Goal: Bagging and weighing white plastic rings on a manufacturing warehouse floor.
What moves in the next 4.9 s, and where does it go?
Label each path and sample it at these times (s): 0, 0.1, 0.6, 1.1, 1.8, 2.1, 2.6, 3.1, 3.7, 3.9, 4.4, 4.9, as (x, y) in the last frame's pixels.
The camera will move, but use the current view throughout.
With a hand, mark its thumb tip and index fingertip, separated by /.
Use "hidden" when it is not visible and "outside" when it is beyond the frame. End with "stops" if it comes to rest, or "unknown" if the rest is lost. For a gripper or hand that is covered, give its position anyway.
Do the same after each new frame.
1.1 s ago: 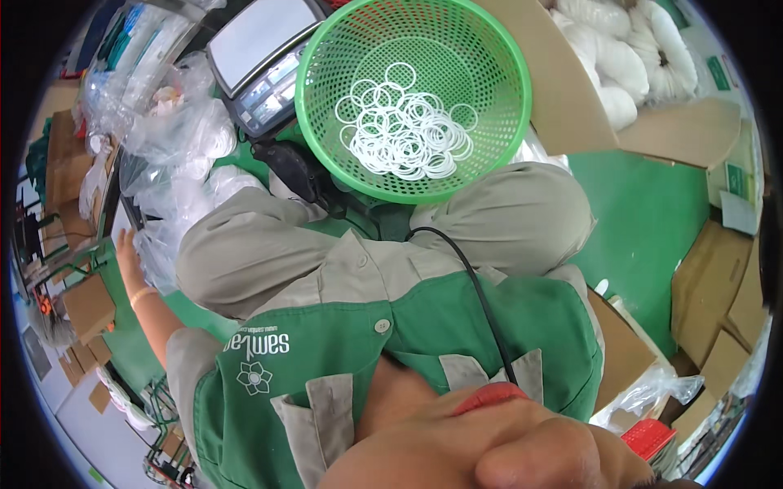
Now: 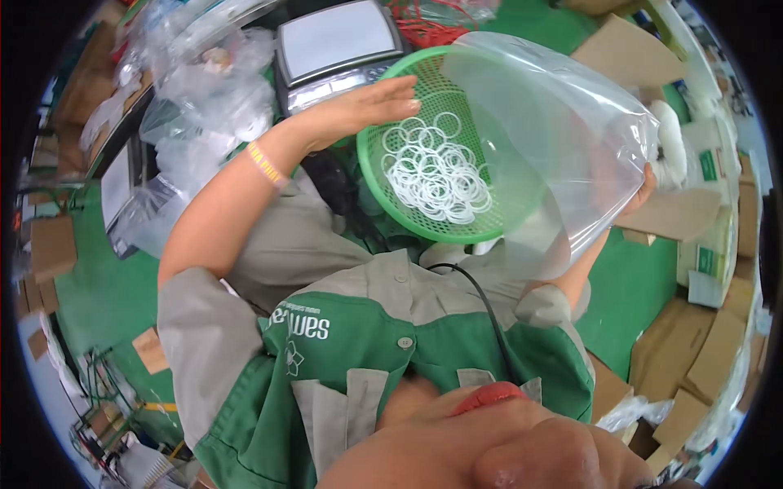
clear plastic bag: (557, 141) (527, 133) (377, 121) (357, 109) (327, 109) (340, 92) (344, 100) (358, 103) (398, 104) (418, 104) (395, 105) (387, 103)
bunch of white plastic rings: (436, 175) (436, 175) (436, 175) (436, 175) (436, 175) (436, 175) (436, 175) (465, 155) (414, 78) (423, 87) (397, 87) (392, 85)
left hand: (412, 103)/(414, 86) (399, 73)/(410, 72) (328, 42)/(337, 25) (336, 76)/(332, 50) (295, 81)/(311, 71) (284, 59)/(293, 53) (301, 82)/(318, 60) (314, 103)/(345, 72) (406, 178)/(452, 114) (397, 130)/(415, 64) (347, 73)/(342, 23) (343, 74)/(355, 25)
right hand: (647, 167)/(631, 127) (631, 155)/(607, 106) (489, 108)/(467, 97) (405, 93)/(414, 102) (427, 106)/(410, 99) (421, 145)/(433, 115) (415, 237)/(400, 195) (467, 159)/(461, 143) (416, 79)/(400, 75) (414, 90)/(413, 82) (453, 172)/(484, 149) (455, 191)/(456, 175)

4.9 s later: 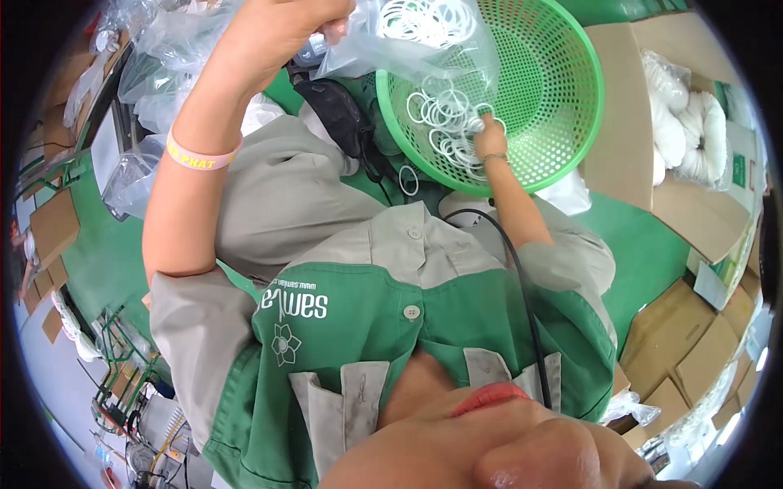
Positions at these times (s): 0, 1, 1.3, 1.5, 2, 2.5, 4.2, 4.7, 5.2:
clear plastic bag: (416, 43) (407, 53) (396, 62) (397, 63) (387, 57) (384, 56) (374, 53) (379, 53) (431, 41)
bunch of white plastic rings: (426, 21) (401, 37) (381, 53) (379, 55) (363, 53) (361, 51) (360, 55) (362, 53) hidden
small bunch of white plastic rings: (447, 122) (447, 122) (447, 122) (447, 122) (449, 135) (468, 138) hidden hidden hidden
left hand: (355, 3)/outside outside outside outside outside outside outside outside (369, 21)/outside
right hand: (481, 133)/(483, 116) (480, 54)/(477, 26) (417, 199)/(415, 197) (410, 197)/(409, 192) (462, 139)/(428, 106) (480, 150)/(471, 149) (479, 138)/(481, 132) (483, 142)/(491, 137) (436, 20)/(434, 14)

